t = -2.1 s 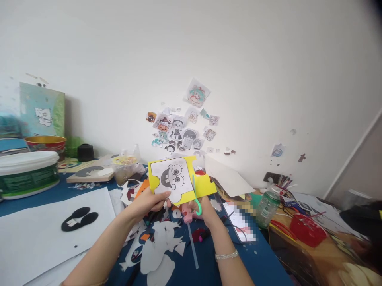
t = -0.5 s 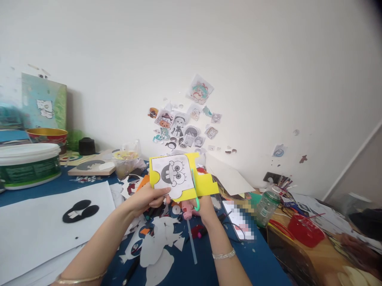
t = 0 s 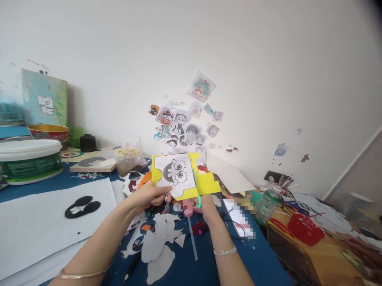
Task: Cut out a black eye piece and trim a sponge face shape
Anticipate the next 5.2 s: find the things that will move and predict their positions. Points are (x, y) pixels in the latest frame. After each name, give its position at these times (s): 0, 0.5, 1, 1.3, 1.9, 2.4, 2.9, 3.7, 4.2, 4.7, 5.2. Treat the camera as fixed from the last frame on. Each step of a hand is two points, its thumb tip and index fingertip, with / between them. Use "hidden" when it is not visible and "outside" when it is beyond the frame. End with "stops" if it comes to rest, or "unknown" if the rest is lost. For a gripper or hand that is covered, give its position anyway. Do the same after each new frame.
sponge face template on yellow sheet: (172, 173) (170, 173) (168, 172) (178, 180) (180, 181) (178, 180) (179, 181) (180, 183) stops
green-handled scissors: (198, 193) (197, 193) (201, 201) (202, 198) (203, 194) (200, 193) (201, 192) (202, 190) stops
right hand: (185, 195)/(192, 174) (185, 194)/(190, 177) (199, 207)/(195, 214) (197, 202)/(192, 210) (196, 194)/(189, 193) (191, 192)/(187, 190) (192, 190)/(188, 189) (193, 189)/(190, 187) stops

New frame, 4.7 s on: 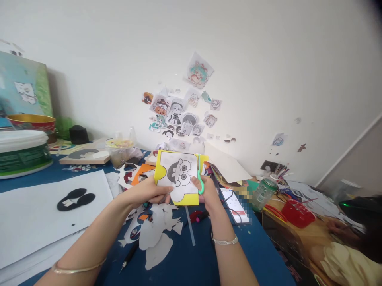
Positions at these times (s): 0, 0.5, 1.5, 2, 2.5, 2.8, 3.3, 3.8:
sponge face template on yellow sheet: (178, 176) (177, 176) (179, 181) (181, 183) (179, 183) (178, 185) stops
left hand: (176, 188)/(168, 200) (174, 188)/(170, 197) (176, 192)/(171, 201) (177, 194)/(171, 202) (176, 194)/(171, 198) (175, 196)/(172, 199) (171, 195)/(170, 197) (173, 193)/(170, 195)
right hand: (191, 177)/(188, 178) (189, 178)/(188, 176) (192, 177)/(190, 180) (195, 176)/(192, 179) (194, 176)/(192, 179) (197, 175)/(197, 177) (192, 177)/(194, 169) (194, 175)/(196, 168)

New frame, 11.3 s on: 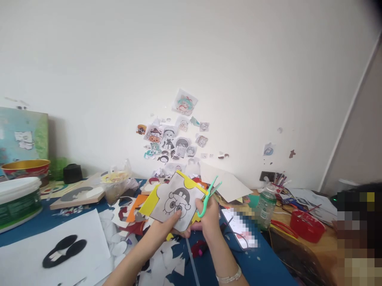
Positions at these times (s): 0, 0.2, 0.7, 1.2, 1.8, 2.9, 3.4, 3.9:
sponge face template on yellow sheet: (174, 202) (173, 205) (173, 211) (181, 193) (178, 192) (178, 193) (171, 198) (151, 191)
green-handled scissors: (207, 199) (208, 197) (199, 202) (206, 196) (204, 198) (203, 199) (200, 200) (186, 212)
left hand: (183, 208)/(181, 206) (178, 211)/(178, 207) (173, 217)/(176, 209) (181, 233)/(185, 228) (180, 207)/(186, 230) (181, 210)/(191, 219) (187, 211)/(189, 236) (168, 199)/(169, 204)
right hand: (196, 198)/(200, 189) (196, 200)/(199, 194) (187, 211)/(188, 196) (193, 199)/(197, 188) (191, 199)/(195, 190) (191, 201)/(195, 190) (185, 205)/(189, 193) (175, 224)/(175, 213)

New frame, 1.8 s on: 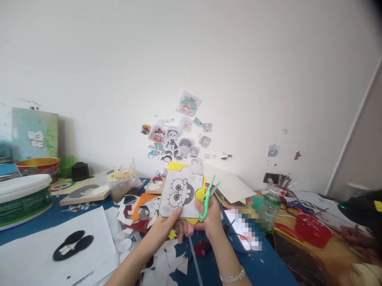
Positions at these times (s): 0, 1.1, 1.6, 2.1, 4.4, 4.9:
sponge face template on yellow sheet: (182, 191) (182, 193) (175, 197) (155, 190) hidden (162, 190)
green-handled scissors: (208, 198) (207, 199) (203, 200) (190, 212) stops
left hand: (184, 206)/(189, 229) (185, 210)/(195, 219) (190, 211)/(193, 235) (172, 199)/(173, 203) unknown
right hand: (195, 199)/(199, 190) (194, 201)/(199, 190) (189, 204)/(193, 192) (179, 223)/(179, 212) (170, 221)/(178, 219) (172, 219)/(176, 216)

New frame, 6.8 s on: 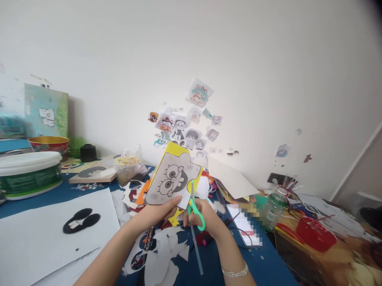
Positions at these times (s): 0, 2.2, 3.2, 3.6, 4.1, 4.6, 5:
right hand: (186, 216)/(183, 215) (179, 213)/(178, 201) (181, 221)/(184, 214) (183, 222)/(184, 215) (183, 220)/(182, 214) (180, 218)/(180, 208) (184, 219)/(183, 210)

